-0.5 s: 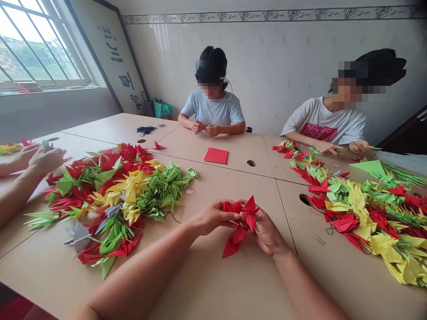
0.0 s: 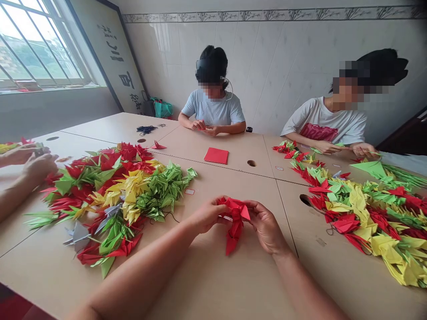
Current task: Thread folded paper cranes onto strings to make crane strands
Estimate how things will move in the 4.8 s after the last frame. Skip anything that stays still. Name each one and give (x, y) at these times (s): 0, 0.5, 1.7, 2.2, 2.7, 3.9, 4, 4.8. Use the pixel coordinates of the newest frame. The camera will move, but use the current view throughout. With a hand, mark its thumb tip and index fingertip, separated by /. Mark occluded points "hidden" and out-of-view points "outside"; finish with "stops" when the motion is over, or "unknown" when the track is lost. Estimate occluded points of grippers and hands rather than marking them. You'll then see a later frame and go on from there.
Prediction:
right hand: (245, 210)/(242, 203) (243, 214)/(246, 196) (246, 212)/(246, 209) (247, 207)/(254, 194) (246, 211)/(246, 206) (242, 210)/(241, 204) (241, 209)/(238, 203) (244, 208)/(241, 208)

